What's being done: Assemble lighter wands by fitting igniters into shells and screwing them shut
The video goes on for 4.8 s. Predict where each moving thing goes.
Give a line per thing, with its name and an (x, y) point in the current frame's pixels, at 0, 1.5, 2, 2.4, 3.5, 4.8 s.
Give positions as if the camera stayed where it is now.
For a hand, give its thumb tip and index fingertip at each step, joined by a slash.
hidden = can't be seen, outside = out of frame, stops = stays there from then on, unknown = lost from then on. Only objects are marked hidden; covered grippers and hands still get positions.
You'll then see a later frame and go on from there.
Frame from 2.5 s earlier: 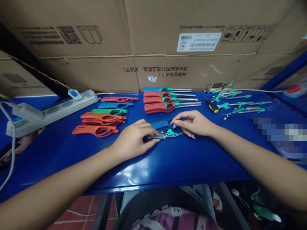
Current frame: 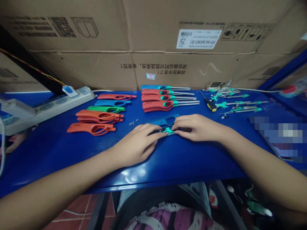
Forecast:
blue shell cover half: (162, 121) (162, 121) (162, 121) (162, 119) (163, 131) (162, 129)
left hand: (155, 142)/(169, 135) (155, 142)/(168, 136) (156, 142)/(168, 136) (157, 137)/(168, 130) (157, 139)/(161, 130) (155, 136)/(157, 127)
right hand: (177, 132)/(173, 134) (177, 132)/(172, 134) (176, 126)/(171, 127) (177, 121)/(175, 120) (171, 138)/(165, 128) (174, 133)/(170, 129)

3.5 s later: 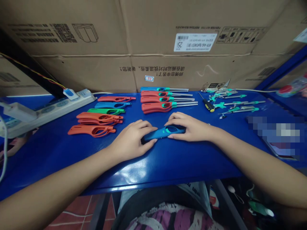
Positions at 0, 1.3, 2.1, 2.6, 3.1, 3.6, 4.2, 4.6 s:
teal igniter with metal tube: hidden hidden (172, 129) (173, 123) (174, 118) (176, 113) (174, 124) (173, 127)
blue shell base half: (162, 136) (161, 133) (159, 133) (156, 131) (159, 130) (156, 121) (159, 128) (156, 132)
blue shell cover half: (162, 132) (161, 130) (159, 130) (156, 128) (159, 127) (157, 119) (160, 125) (157, 129)
left hand: (156, 140)/(160, 130) (154, 137)/(157, 128) (158, 137)/(158, 126) (155, 135)/(153, 128) (154, 135)/(156, 125) (150, 128)/(150, 121) (154, 133)/(156, 126) (156, 134)/(153, 139)
right hand: (170, 138)/(164, 128) (173, 133)/(169, 130) (171, 127)/(167, 127) (167, 131)/(162, 127) (169, 128)/(166, 125) (186, 113)/(184, 110) (174, 126)/(170, 122) (174, 129)/(170, 127)

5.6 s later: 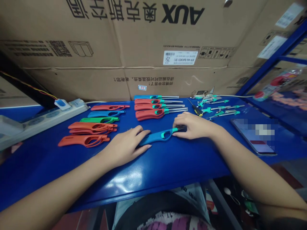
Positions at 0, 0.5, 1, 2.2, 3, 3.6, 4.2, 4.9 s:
blue shell cover half: (156, 137) (157, 143) stops
black and yellow screwdriver: (197, 111) (196, 108) (196, 104) (151, 132) (153, 130) (153, 130) (153, 130) (166, 115)
small silver screw: hidden hidden hidden hidden hidden hidden (126, 131) (138, 125)
left hand: (150, 145)/(151, 132) (150, 144)/(152, 133) (150, 144)/(152, 132) (153, 155)/(159, 143) (153, 155)/(159, 144) (153, 155)/(159, 143) (153, 155)/(159, 144) (156, 148)/(158, 137)
right hand: (173, 135)/(176, 133) (193, 111)/(197, 104) (194, 106)/(195, 99) (154, 137)/(148, 129) (155, 135)/(149, 126) (156, 135)/(149, 126) (156, 135)/(150, 127) (170, 113)/(168, 112)

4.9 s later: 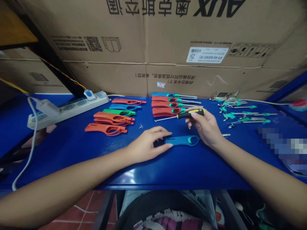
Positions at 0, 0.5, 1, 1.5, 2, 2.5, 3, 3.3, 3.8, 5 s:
black and yellow screwdriver: (187, 114) (194, 116) (196, 115) (199, 115) (187, 113) (192, 115) (189, 117) (189, 118) (186, 119) (185, 123)
small silver screw: (155, 121) (163, 128) (163, 128) (167, 133) (170, 142) (170, 139) (170, 140) (169, 141) (169, 140) hidden
left hand: (172, 146)/(174, 135) (167, 122)/(168, 134) (169, 130)/(167, 131) (169, 136)/(168, 136) (172, 147)/(171, 146) (172, 151)/(174, 136) (170, 148)/(173, 137) (169, 149)/(170, 141) (169, 149)/(171, 141) (171, 150)/(173, 143)
right hand: (190, 112)/(187, 111) (199, 113)/(195, 112) (200, 111)/(196, 111) (200, 110)/(198, 109) (175, 124)/(182, 100) (180, 123)/(191, 100) (178, 127)/(185, 104) (178, 127)/(186, 105) (179, 130)/(181, 104) (174, 133)/(178, 107)

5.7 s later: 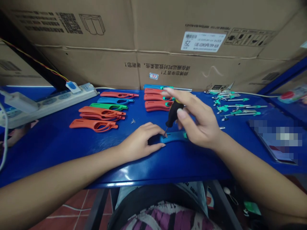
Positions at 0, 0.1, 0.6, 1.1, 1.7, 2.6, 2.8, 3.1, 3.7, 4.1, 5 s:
black and yellow screwdriver: (173, 114) (173, 113) (180, 118) (173, 111) (174, 112) (173, 115) (180, 119) (181, 119) (181, 120) (176, 116) (176, 112)
right hand: (174, 119)/(165, 96) (175, 116)/(166, 95) (182, 118)/(169, 105) (178, 111)/(165, 93) (179, 114)/(163, 93) (178, 117)/(162, 103) (176, 123)/(166, 106) (175, 124)/(166, 104) (179, 126)/(167, 106) (185, 117)/(163, 99) (179, 117)/(163, 99)

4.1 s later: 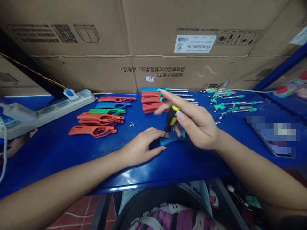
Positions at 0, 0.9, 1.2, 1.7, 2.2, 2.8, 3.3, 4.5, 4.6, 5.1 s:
teal igniter with metal tube: hidden hidden hidden hidden hidden hidden (193, 130) (171, 87) stops
blue shell base half: hidden hidden hidden hidden hidden hidden (173, 139) (155, 89) stops
blue shell cover half: (173, 138) (173, 138) (173, 138) (173, 138) (173, 137) (167, 141) (174, 137) (155, 86) stops
black and yellow screwdriver: (171, 118) (171, 114) (172, 116) (176, 120) (171, 120) (171, 126) (199, 101) (207, 102) stops
left hand: (166, 148)/(170, 139) (166, 148)/(171, 138) (166, 147)/(171, 138) (166, 147)/(170, 139) (166, 147)/(170, 138) (165, 147)/(168, 139) (162, 146)/(168, 135) (150, 90)/(151, 87) (150, 90)/(150, 86) (146, 85)/(146, 83)
right hand: (180, 119)/(158, 102) (174, 119)/(158, 103) (178, 113)/(159, 101) (171, 121)/(161, 109) (177, 117)/(158, 108) (163, 134)/(158, 117) (178, 108)/(183, 103) (208, 109)/(205, 105) (208, 109)/(205, 105) (204, 105)/(205, 105)

